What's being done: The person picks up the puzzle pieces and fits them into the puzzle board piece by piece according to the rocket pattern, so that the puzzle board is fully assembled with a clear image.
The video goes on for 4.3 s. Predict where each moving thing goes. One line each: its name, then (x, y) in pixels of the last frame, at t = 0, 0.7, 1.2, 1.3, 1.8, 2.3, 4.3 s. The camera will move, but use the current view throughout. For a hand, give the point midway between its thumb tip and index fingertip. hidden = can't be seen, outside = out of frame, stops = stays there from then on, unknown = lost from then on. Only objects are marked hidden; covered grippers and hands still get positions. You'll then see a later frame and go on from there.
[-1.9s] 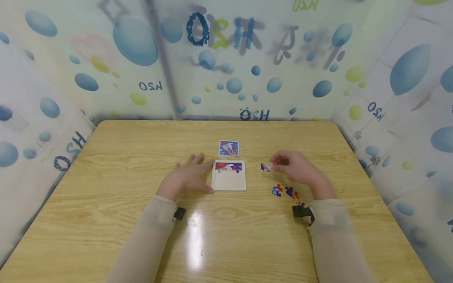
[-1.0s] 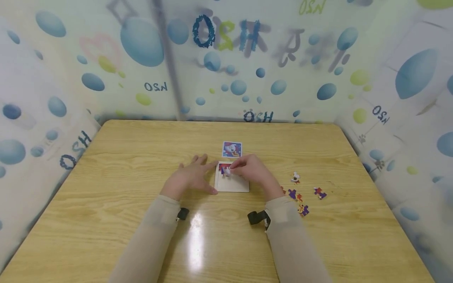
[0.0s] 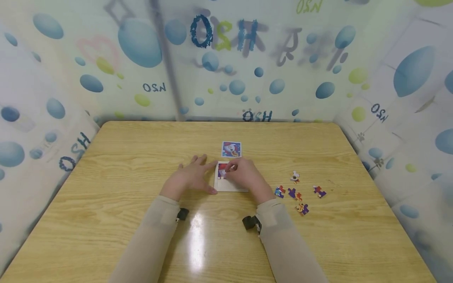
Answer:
right hand: (221, 175) (221, 176) (220, 176) (220, 176) (231, 164) (277, 159) (290, 176)

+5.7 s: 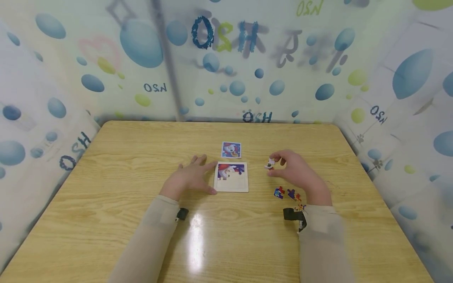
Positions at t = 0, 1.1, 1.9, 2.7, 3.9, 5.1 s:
white puzzle piece with dark spot: (270, 164) (238, 170) (232, 174) stops
right hand: (265, 165) (232, 171) (226, 175) (227, 175) (241, 160) (304, 169)

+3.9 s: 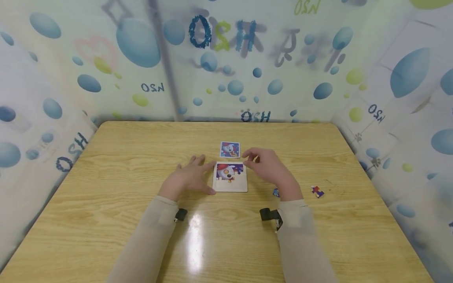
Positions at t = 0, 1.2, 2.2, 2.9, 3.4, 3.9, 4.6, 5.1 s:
red and purple puzzle piece: (317, 192) (317, 192) hidden (312, 183) (310, 183) (308, 183) (306, 181) (301, 173)
right hand: (240, 160) (303, 169) (308, 185) (311, 185) (309, 185) (307, 184) (306, 182) (300, 175)

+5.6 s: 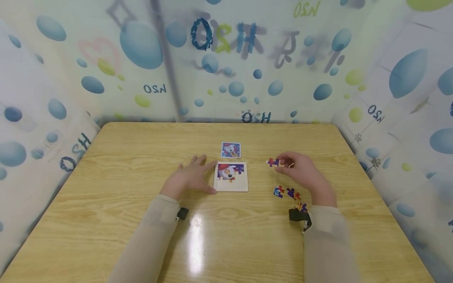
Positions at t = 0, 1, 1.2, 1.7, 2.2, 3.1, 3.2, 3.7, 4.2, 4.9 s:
red and purple puzzle piece: (273, 163) (240, 175) stops
right hand: (272, 164) (238, 177) (238, 177) (238, 177) (235, 176) (236, 174) (238, 171) (259, 159) (277, 158) (281, 188)

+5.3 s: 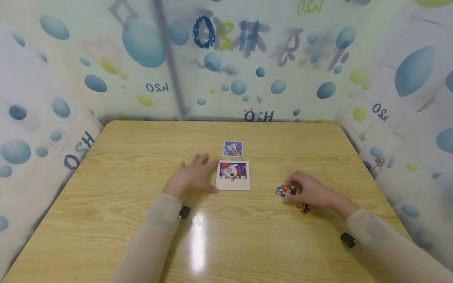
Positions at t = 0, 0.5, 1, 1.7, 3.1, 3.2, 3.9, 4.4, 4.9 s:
blue and red puzzle piece: (281, 191) (281, 191) (281, 190) (283, 189) (267, 173) (263, 170) (225, 177) (222, 182) (222, 182)
right hand: (281, 195) (281, 194) (281, 193) (281, 193) (268, 177) (264, 174) (226, 180) (222, 184) (223, 185)

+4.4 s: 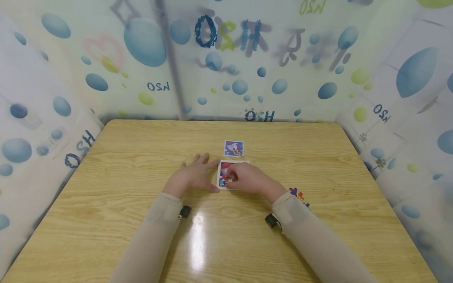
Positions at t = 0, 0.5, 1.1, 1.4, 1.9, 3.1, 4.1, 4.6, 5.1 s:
purple puzzle piece with orange end: (297, 193) (297, 193) (297, 193) (297, 193) hidden (296, 192) (296, 189) (296, 189) (285, 179)
right hand: (223, 184) (223, 184) (222, 182) (221, 182) (227, 177) (293, 191) (293, 190) (293, 191) (282, 182)

